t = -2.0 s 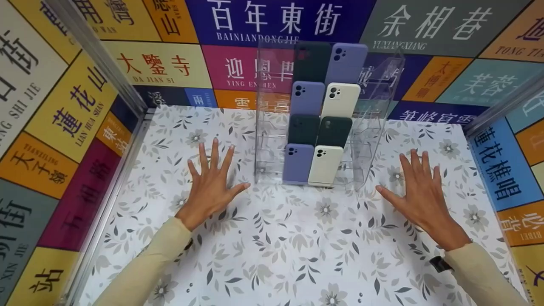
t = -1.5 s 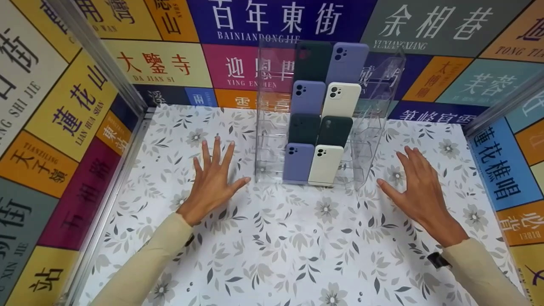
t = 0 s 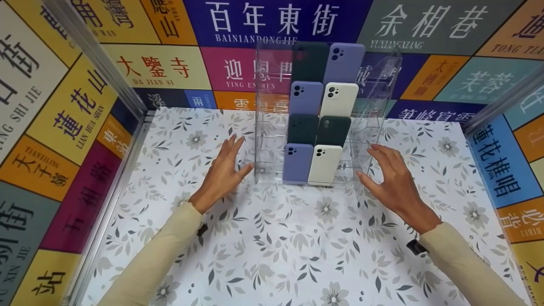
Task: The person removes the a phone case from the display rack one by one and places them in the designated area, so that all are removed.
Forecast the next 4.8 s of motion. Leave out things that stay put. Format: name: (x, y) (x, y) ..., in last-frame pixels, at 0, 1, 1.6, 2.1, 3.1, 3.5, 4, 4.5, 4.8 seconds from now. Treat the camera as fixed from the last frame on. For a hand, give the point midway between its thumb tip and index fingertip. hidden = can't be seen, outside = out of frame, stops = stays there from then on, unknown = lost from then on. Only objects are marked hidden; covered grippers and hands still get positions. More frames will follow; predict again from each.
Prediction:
cream white phone case: (325, 165) (325, 165) (325, 165) (323, 164) (329, 165) (328, 167) (308, 183) (291, 195) (282, 202)
left hand: (254, 146) (261, 137) (264, 127) stops
right hand: (369, 157) (349, 155) (342, 150) (342, 148) (349, 148) (349, 150) (327, 163) (308, 170) (298, 175)

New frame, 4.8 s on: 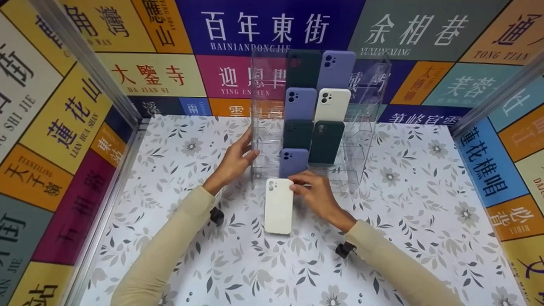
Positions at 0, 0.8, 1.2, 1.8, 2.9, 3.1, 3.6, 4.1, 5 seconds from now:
cream white phone case: (279, 206) (254, 218) (243, 222) (238, 224) stops
right hand: (294, 179) (267, 190) (257, 194) (252, 196) (286, 189) (294, 185) (309, 168) (311, 155) (309, 150)

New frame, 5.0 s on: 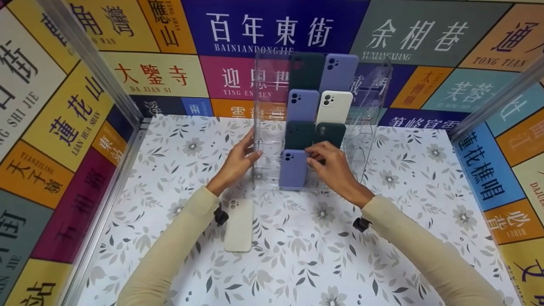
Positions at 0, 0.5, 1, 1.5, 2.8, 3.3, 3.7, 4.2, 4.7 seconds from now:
lavender phone case: (293, 168) (293, 171) (298, 166) (297, 179) (295, 202) (289, 214) (282, 219) (275, 223) (268, 225)
right hand: (311, 152) (309, 155) (317, 149) (315, 160) (310, 176) (304, 185) (296, 190) (289, 194) (283, 198)

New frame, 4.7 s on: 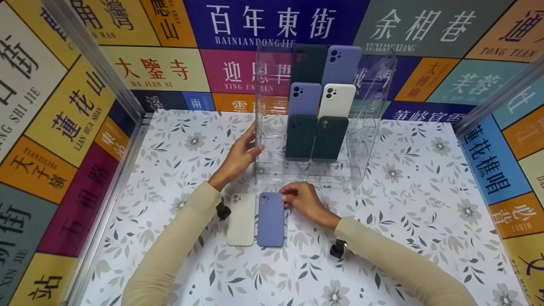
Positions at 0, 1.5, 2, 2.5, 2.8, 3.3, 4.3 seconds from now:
right hand: (285, 192) (288, 190) (300, 191) (319, 187) (327, 182) (338, 170) (352, 135)

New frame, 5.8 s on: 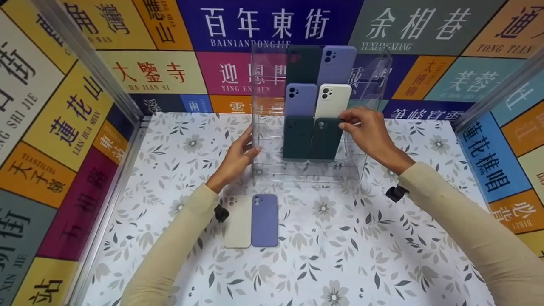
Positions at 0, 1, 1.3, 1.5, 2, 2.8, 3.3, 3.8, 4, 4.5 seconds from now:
dark green phone case: (326, 139) (338, 136) (339, 144) (337, 152) (333, 171) (324, 197) (316, 209) (301, 216) (296, 219) (290, 221)
right hand: (344, 118) (362, 115) (363, 122) (360, 129) (355, 147) (341, 169) (329, 181) (312, 187) (307, 190) (301, 193)

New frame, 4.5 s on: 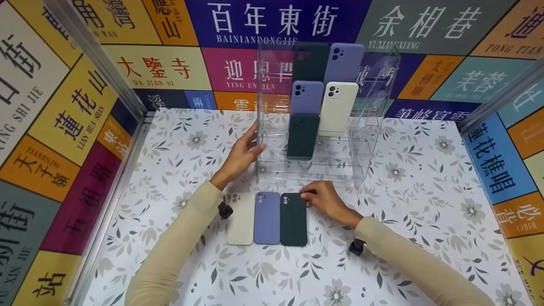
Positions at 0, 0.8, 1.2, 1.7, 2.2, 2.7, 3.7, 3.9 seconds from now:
right hand: (305, 191) (300, 190) (307, 188) (324, 184) (336, 182) (345, 173) (342, 139) (334, 136)

